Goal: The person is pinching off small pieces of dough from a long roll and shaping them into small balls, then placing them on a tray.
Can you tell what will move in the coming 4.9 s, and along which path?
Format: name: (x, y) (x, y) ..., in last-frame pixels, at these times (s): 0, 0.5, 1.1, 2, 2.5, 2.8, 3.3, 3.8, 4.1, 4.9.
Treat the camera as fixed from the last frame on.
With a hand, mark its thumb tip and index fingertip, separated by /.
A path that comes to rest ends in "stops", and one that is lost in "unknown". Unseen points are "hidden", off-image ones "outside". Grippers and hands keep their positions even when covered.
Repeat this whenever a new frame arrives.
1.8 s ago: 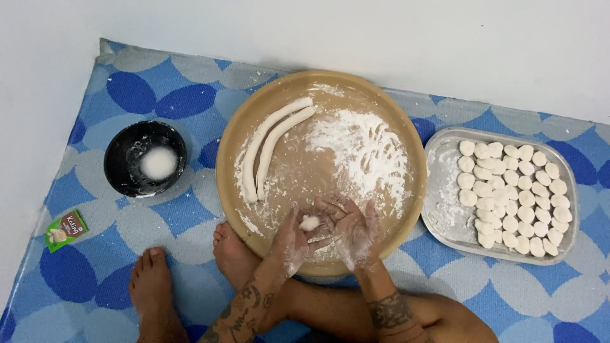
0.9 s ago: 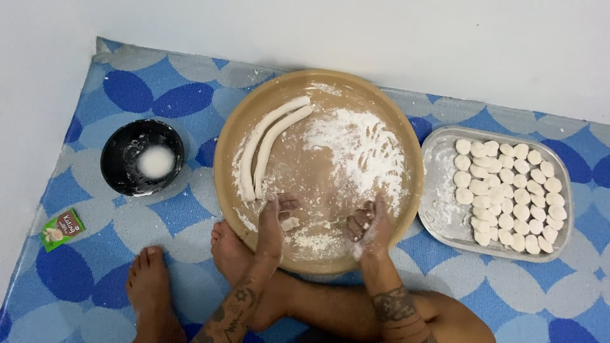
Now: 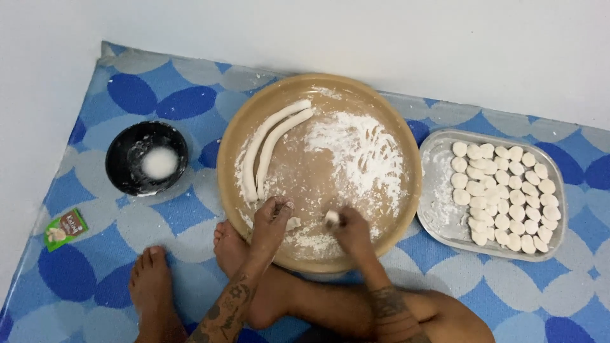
small white dough piece: (332, 219) (366, 225) (357, 226) (339, 227) (332, 226) (328, 226) (329, 218) (322, 220) stops
left hand: (289, 207)/(293, 207) (290, 211)/(293, 210) (291, 207)/(292, 224) (290, 203)/(320, 214) (292, 204)/(298, 230) (299, 199)/(320, 201) (327, 231)/(327, 212) (325, 231)/(325, 209) (322, 228)/(327, 208) (321, 234)/(323, 211)
right hand: (327, 222)/(335, 218) (380, 199)/(373, 222) (382, 199)/(346, 196) (382, 197)/(344, 191) (354, 199)/(332, 203) (341, 206)/(324, 210) (346, 206)/(321, 206) (332, 218)/(321, 218) (332, 215)/(326, 216) (319, 221)/(315, 218)

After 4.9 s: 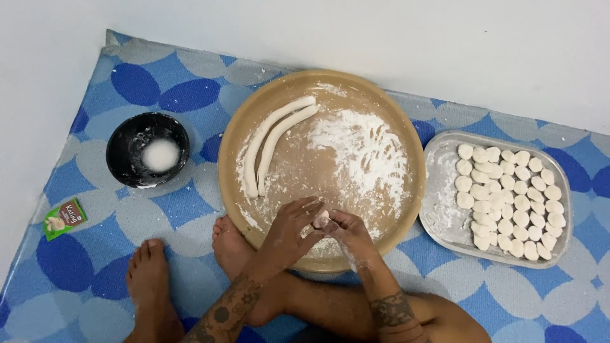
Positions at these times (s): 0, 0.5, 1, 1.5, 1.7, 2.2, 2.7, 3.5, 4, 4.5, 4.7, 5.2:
small white dough piece: (321, 220) (325, 224) (322, 220) (322, 215) (326, 214) (323, 233) (317, 233) (315, 209) (318, 207) (314, 220) stops
left hand: (323, 234)/(325, 210) (329, 238)/(328, 214) (328, 233)/(327, 211) (324, 229)/(323, 207) (323, 231)/(328, 206) (318, 254)/(323, 229) (312, 253)/(309, 235) (318, 222)/(311, 204) (308, 217)/(315, 200) (311, 232)/(318, 213) (315, 236)/(318, 214) (307, 234)/(312, 214)
right hand: (321, 220)/(318, 217) (324, 224)/(322, 217) (331, 217)/(324, 217) (333, 211)/(321, 206) (338, 207)/(329, 204) (337, 224)/(330, 222) (331, 229)/(318, 229) (326, 209)/(316, 204) (327, 204)/(317, 201) (323, 218)/(315, 212) (324, 218)/(314, 216) (322, 221)/(315, 218)

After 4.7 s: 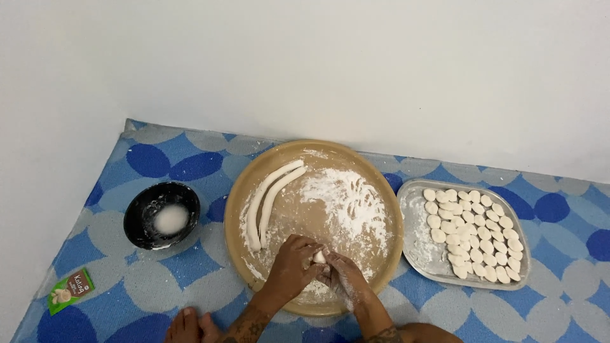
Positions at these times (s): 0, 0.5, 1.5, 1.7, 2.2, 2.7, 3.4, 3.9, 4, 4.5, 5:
left hand: (322, 268)/(322, 248) (315, 267)/(317, 249) (315, 267)/(310, 249) (315, 272)/(312, 243) (318, 269)/(315, 240) (313, 265)/(316, 248) (306, 251)/(309, 255) (307, 252)/(307, 256) (306, 252)/(307, 255) (307, 251)/(311, 247) (309, 253)/(310, 251)

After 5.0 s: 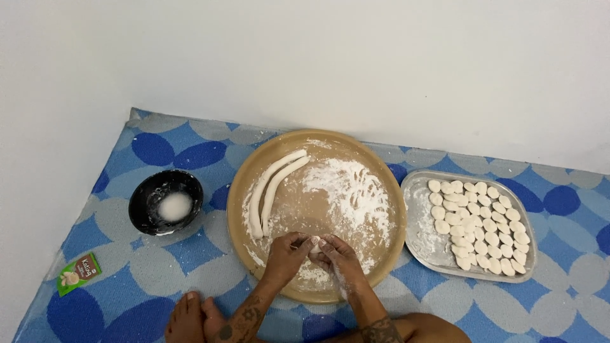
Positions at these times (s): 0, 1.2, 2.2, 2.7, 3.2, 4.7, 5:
left hand: (311, 244)/(312, 243) (311, 248)/(313, 244) (319, 258)/(319, 256) (309, 250)/(309, 250) (311, 250)/(312, 249) (308, 246)/(309, 243) (310, 249)/(307, 241)

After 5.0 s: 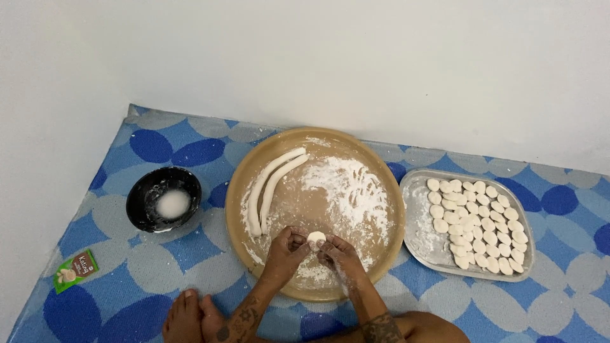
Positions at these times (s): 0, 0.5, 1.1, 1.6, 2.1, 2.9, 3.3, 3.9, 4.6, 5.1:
small white dough piece: (316, 240) (317, 238) (317, 238) (320, 237) (317, 241) (320, 236) (400, 226) (440, 239) stops
left hand: (310, 248)/(306, 239) (313, 244)/(312, 235) (312, 243)/(314, 238) (311, 248)/(312, 242) (308, 248)/(309, 247) (316, 245)/(308, 229) (375, 238)/(377, 225) (412, 229)/(414, 226) (342, 234)/(346, 228) (307, 253)/(305, 239)
right hand: (323, 245)/(319, 240) (324, 243)/(321, 239) (322, 244)/(320, 240) (326, 242)/(324, 237) (323, 243)/(321, 240) (328, 242)/(324, 237) (407, 238)/(403, 235) (441, 244)/(437, 244) (427, 241)/(420, 237) (327, 251)/(326, 241)

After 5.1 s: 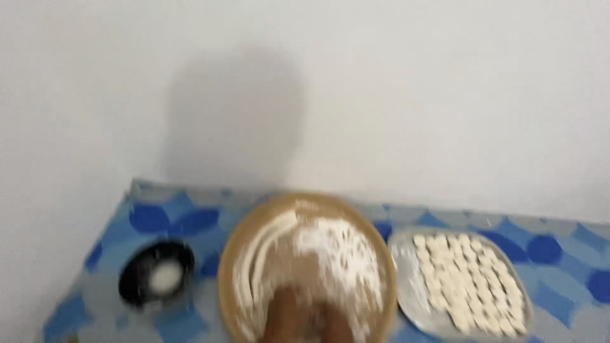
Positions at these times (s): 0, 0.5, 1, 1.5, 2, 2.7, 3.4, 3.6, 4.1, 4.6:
small white dough piece: hidden hidden hidden (294, 299) (301, 293) (306, 289) (299, 295) (305, 300) (311, 298) (302, 297)
right hand: (320, 301)/(319, 291) (297, 274)/(296, 264) (299, 316)/(300, 297) (297, 308)/(296, 299) (304, 299)/(303, 291) (314, 297)/(312, 289) (305, 294)/(298, 295) (312, 293)/(309, 284) (317, 287)/(309, 284) (308, 295)/(302, 285)

